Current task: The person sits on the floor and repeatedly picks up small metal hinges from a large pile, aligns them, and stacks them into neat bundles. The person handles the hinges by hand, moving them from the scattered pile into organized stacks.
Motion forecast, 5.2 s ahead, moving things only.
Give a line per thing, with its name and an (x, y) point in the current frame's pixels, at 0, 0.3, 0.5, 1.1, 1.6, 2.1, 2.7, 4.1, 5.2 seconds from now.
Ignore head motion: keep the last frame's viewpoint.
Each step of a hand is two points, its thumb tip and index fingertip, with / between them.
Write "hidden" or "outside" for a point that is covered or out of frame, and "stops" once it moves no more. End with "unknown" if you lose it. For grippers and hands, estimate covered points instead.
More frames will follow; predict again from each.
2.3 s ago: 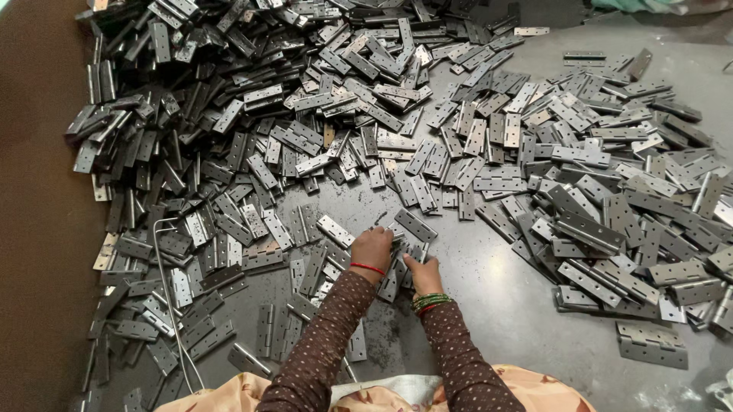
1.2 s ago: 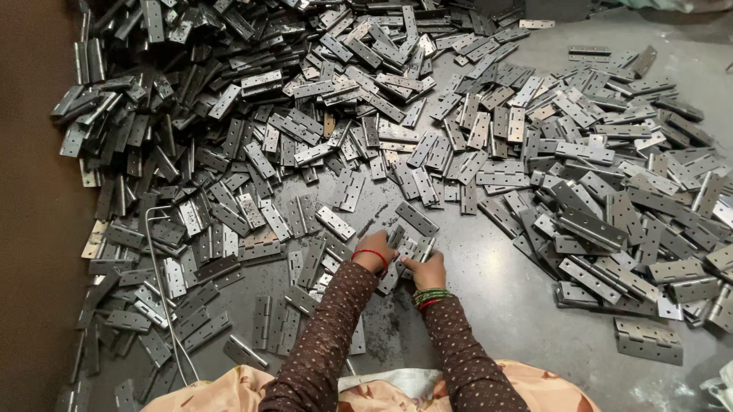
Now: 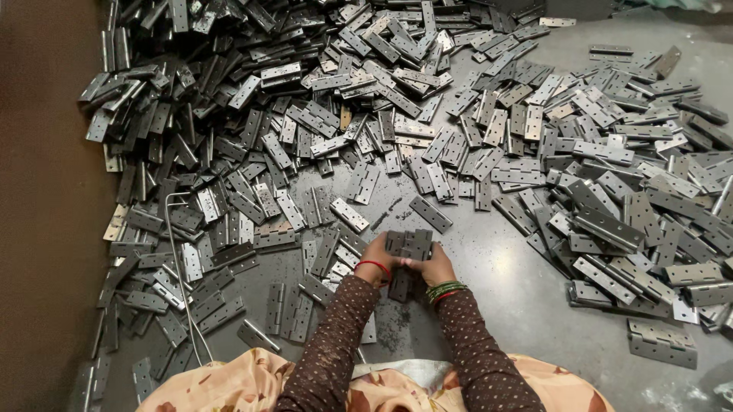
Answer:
stack of metal hinges: (409, 245) (392, 233) (362, 261) (362, 261) (368, 249) (368, 255) (403, 244) hidden hidden
left hand: (406, 260)/(398, 237) (383, 251)/(375, 222) (356, 276)/(345, 241) (356, 268)/(349, 241) (357, 263)/(354, 235) (356, 267)/(355, 233) (405, 271)/(405, 247) (355, 308)/(357, 272) (354, 292)/(360, 278)
right hand: (408, 260)/(419, 245) (395, 252)/(404, 231) (377, 281)/(377, 252) (385, 277)/(371, 250) (380, 266)/(380, 241) (376, 275)/(376, 239) (415, 253)/(394, 249) (376, 305)/(388, 281) (371, 320)/(389, 284)

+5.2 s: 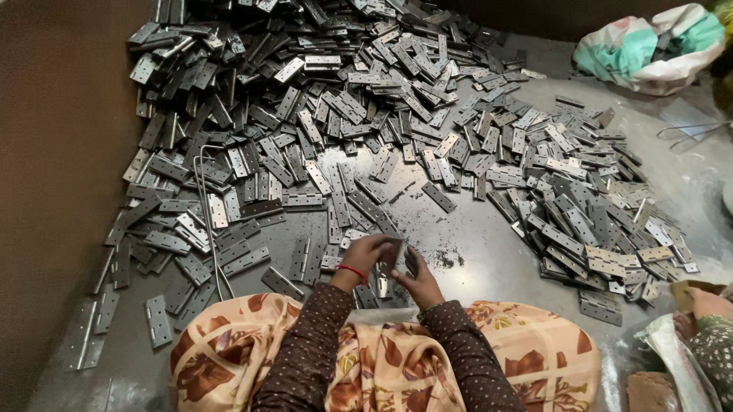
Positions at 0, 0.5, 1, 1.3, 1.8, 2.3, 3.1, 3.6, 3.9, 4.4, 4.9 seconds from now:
stack of metal hinges: (397, 257) (427, 273) (425, 269) (429, 263) (429, 267) (419, 262) (406, 271) (412, 264) (410, 266) (410, 265) (405, 256)
steel hinge: hidden (373, 235) (379, 239) (405, 259) hidden hidden hidden hidden hidden hidden hidden
steel hinge: hidden (384, 273) (384, 273) (386, 268) (390, 258) (402, 261) hidden hidden hidden hidden hidden
steel hinge: hidden hidden hidden hidden hidden hidden hidden (364, 211) (380, 218) (383, 237) (389, 250)
left hand: (390, 244)/(393, 235) (371, 243)/(374, 239) (370, 235)/(367, 226) (405, 272)/(398, 255) (407, 270)/(402, 263) (411, 268)/(400, 260) (394, 237)/(396, 232) (365, 206)/(370, 205) (371, 209)/(372, 206) (380, 235)/(381, 226) (397, 271)/(380, 255)
right hand: (394, 273)/(408, 248) (424, 259)/(419, 263) (417, 258)/(416, 256) (412, 263)/(413, 263) (414, 267)/(417, 268) (417, 261)/(413, 263) (408, 253)/(405, 261) (415, 248)/(412, 253) (415, 248)/(410, 253) (412, 243)/(404, 249) (401, 252)/(401, 251)

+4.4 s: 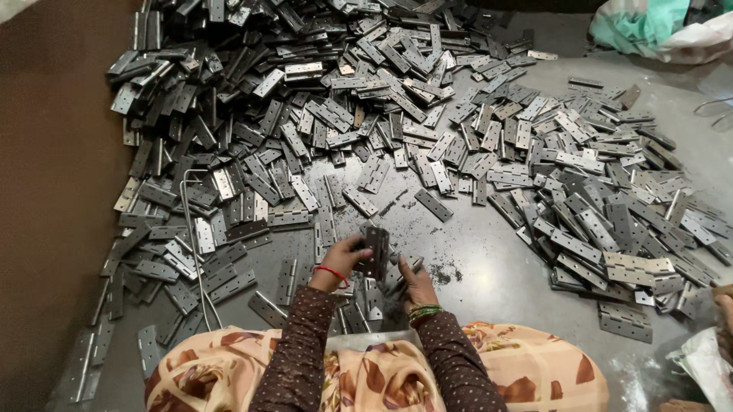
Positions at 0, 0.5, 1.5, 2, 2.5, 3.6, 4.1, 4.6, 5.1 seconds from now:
stack of metal hinges: (403, 280) (398, 270) (404, 280) (403, 284) (387, 289) (416, 273) (411, 275) (403, 271) (409, 268)
steel hinge: (373, 252) (381, 265) hidden hidden hidden hidden hidden hidden hidden
steel hinge: (373, 299) (373, 299) (373, 299) (373, 299) (373, 299) (371, 276) (362, 261) hidden hidden
left hand: (370, 250)/(371, 240) (388, 289)/(370, 271) (291, 262)/(292, 257) (332, 290)/(338, 271) (348, 274)/(353, 263) (365, 277)/(373, 269) (365, 265)/(359, 250) (393, 238)/(384, 211) (353, 318)/(360, 314)
right hand: (402, 258)/(397, 263) (393, 267)/(396, 264) (410, 254)/(405, 259) (409, 256)/(404, 263) (389, 267)/(382, 269) (426, 252)/(421, 253) (423, 250)/(412, 255) (425, 250)/(404, 249) (428, 252)/(414, 247)

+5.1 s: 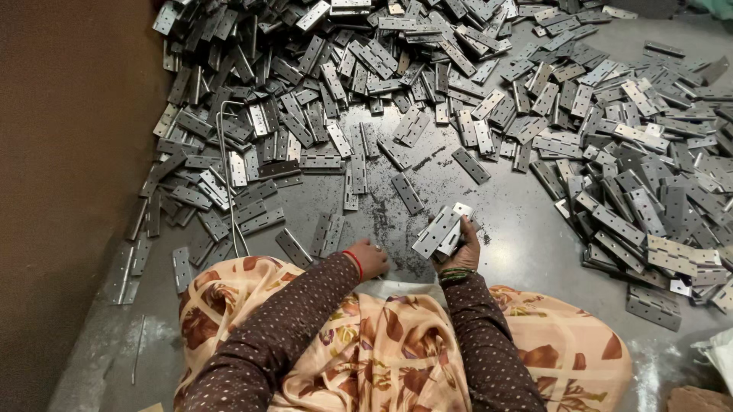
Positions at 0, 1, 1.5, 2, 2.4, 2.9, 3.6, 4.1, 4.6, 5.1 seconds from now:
stack of metal hinges: (442, 231) (443, 234) (444, 232) (446, 233) (444, 235) (444, 233) (442, 233) (434, 234) (442, 235) (617, 169)
steel hinge: (328, 233) hidden hidden hidden (367, 231) (378, 218) (368, 213) (371, 205) (433, 223) hidden
left hand: (377, 273)/(384, 270) (349, 233)/(354, 230) (348, 222)/(348, 221) (363, 230)/(365, 228) (354, 233)/(359, 226) (362, 231)/(365, 216) (368, 227)/(362, 203) (379, 225)/(366, 206) (431, 234)/(425, 210) (399, 205)/(400, 201)
right hand: (465, 218)/(450, 211) (465, 217)/(452, 211) (466, 218)/(453, 211) (466, 216)/(454, 211) (464, 218)/(451, 212) (464, 217)/(450, 212) (461, 217)/(450, 213) (457, 219)/(444, 218) (451, 222)/(442, 218) (670, 164)/(642, 163)

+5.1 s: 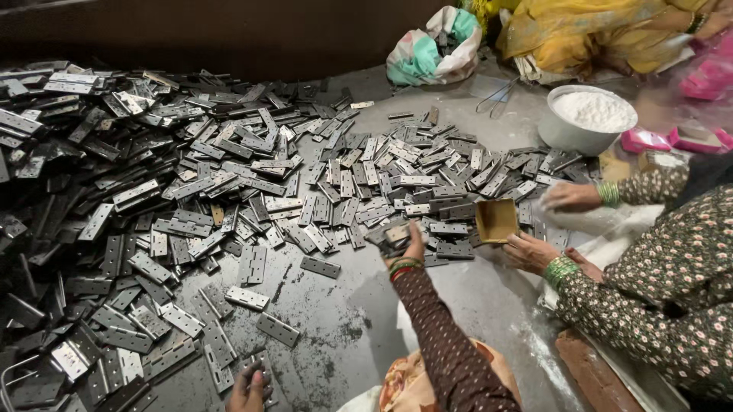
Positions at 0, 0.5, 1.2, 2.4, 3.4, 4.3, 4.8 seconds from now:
stack of metal hinges: (257, 373) (250, 381) hidden (261, 410) (267, 391) (277, 384) (274, 388)
left hand: (257, 365)/(258, 358) (263, 374)/(264, 365) outside outside (264, 409)/(247, 402) outside/(268, 407) outside/(267, 398)
right hand: (412, 220)/(401, 224) (404, 224)/(405, 235) (293, 360)/(293, 355) (279, 384)/(275, 381) (282, 380)/(278, 370) (286, 385)/(278, 364) (277, 391)/(272, 367)

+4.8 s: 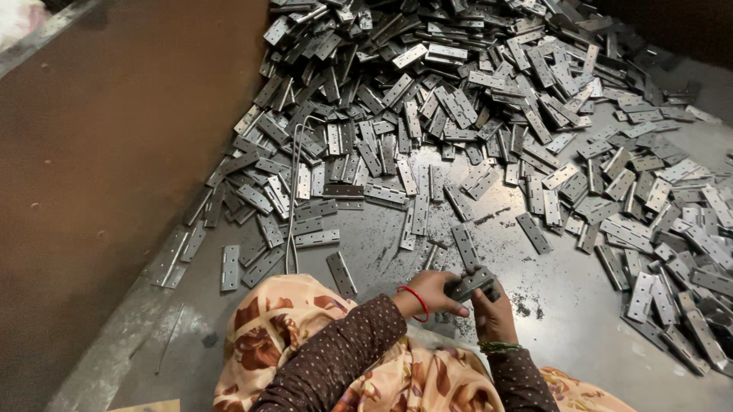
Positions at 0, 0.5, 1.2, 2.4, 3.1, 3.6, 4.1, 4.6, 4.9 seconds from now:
stack of metal hinges: (472, 285) (475, 289) (463, 303) hidden hidden hidden hidden hidden hidden
steel hinge: hidden hidden hidden (566, 192) (643, 274) (695, 291) hidden hidden hidden
left hand: (465, 316)/(457, 285) (462, 302)/(457, 288) (456, 296)/(454, 285) (565, 212)/(567, 208) (621, 289)/(631, 277) (617, 218)/(605, 204) (599, 205)/(597, 203) (564, 162)/(565, 159) (553, 186)/(549, 187)
right hand: (476, 290)/(478, 269) (474, 280)/(474, 277) (478, 286)/(475, 291) (646, 275)/(639, 271) (642, 270)/(621, 268) (721, 296)/(700, 298) (693, 287)/(680, 279) (703, 293)/(684, 283) (707, 289)/(687, 278)

